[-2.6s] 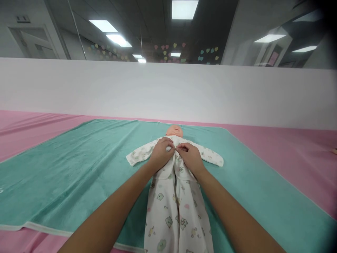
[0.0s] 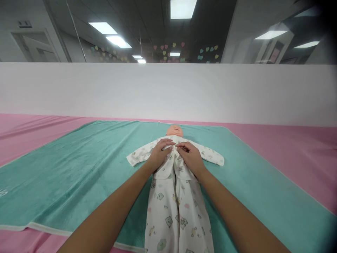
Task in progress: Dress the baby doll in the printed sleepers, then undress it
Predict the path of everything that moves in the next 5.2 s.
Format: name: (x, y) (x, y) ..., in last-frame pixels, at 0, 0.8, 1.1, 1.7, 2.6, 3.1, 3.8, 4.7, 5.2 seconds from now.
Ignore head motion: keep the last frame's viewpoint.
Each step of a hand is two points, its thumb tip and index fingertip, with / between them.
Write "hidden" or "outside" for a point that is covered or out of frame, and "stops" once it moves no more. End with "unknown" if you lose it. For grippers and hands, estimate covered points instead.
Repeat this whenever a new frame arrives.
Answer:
left hand: (171, 148)/(176, 144) (171, 147)/(176, 144) (172, 148)/(174, 148) (172, 158)/(175, 159) (172, 157)/(172, 160) (172, 157)/(173, 160) (171, 156)/(171, 160) (173, 157)/(174, 161) (174, 157)/(174, 161)
right hand: (180, 148)/(177, 147) (180, 148)/(178, 144) (179, 148)/(184, 157) (180, 162)/(180, 161) (178, 163)/(179, 162) (180, 162)/(179, 162) (186, 150)/(186, 155) (178, 157)/(177, 158) (178, 157)/(177, 157)

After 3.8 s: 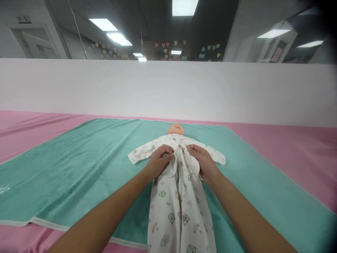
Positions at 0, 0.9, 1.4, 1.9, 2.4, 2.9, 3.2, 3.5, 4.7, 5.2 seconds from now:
right hand: (189, 148)/(188, 153) (181, 155)/(179, 157) (181, 155)/(179, 155) (180, 157)/(181, 160) (179, 158)/(180, 159) (182, 158)/(178, 161) (183, 159)/(178, 160) (184, 158)/(180, 157) (181, 155)/(179, 158) (180, 155)/(179, 158)

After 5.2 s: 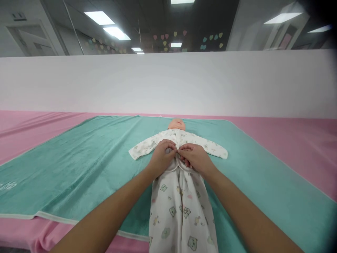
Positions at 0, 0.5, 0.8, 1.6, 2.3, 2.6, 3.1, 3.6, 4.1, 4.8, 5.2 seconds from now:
left hand: (174, 150)/(177, 152) (174, 149)/(176, 152) (175, 149)/(177, 152) (172, 150)/(177, 150) (169, 128)/(171, 129) (177, 128)/(178, 131) (175, 130)/(175, 132) (173, 132)/(173, 132) (175, 132)/(176, 129) (151, 141)/(150, 140) (136, 143)/(132, 146)
right hand: (180, 150)/(179, 153) (180, 150)/(180, 153) (180, 150)/(180, 154) (181, 151)/(181, 151) (179, 130)/(178, 131) (179, 130)/(178, 132) (180, 131)/(180, 131) (178, 133)/(178, 134) (179, 130)/(178, 133) (202, 145)/(201, 140) (222, 147)/(223, 148)

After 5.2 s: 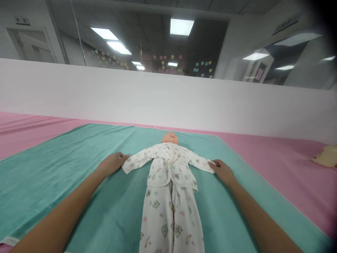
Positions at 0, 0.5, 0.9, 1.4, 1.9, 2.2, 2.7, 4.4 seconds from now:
baby doll: (170, 145) (170, 145) (170, 145) (170, 145) (170, 145) (170, 145) (170, 145) (181, 139)
white printed sleeper top: (170, 162) (170, 161) (170, 162) (170, 161) (170, 161) (169, 162) (170, 163) (182, 145)
white printed sleeper pants: (172, 219) (172, 219) (172, 219) (172, 219) (172, 219) (172, 219) (172, 219) (185, 185)
left hand: (130, 156)/(126, 159) (122, 152)/(119, 151) (120, 155)/(119, 150) (156, 183)/(151, 181) (151, 188)/(147, 189) (154, 189)/(146, 191) (156, 184)/(143, 189) (179, 162)/(174, 152)
right hand: (212, 162)/(213, 164) (216, 162)/(216, 161) (218, 162)/(219, 161) (182, 188)/(185, 183) (185, 184)/(179, 184) (185, 189)/(178, 190) (187, 193)/(186, 195) (195, 168)/(197, 152)

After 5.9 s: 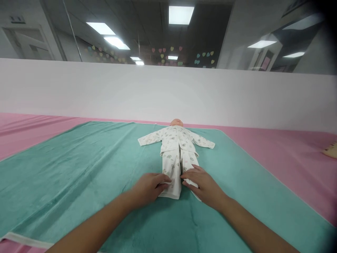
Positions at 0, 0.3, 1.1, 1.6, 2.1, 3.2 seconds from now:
left hand: (166, 183)/(170, 184) (160, 176)/(164, 175) (168, 178)/(174, 165) (171, 190)/(170, 187) (172, 196)/(175, 197) (178, 195)/(171, 207)
right hand: (186, 183)/(181, 181) (188, 190)/(183, 184) (190, 177)/(184, 167) (189, 178)/(192, 189) (189, 181)/(196, 192) (194, 166)/(192, 177)

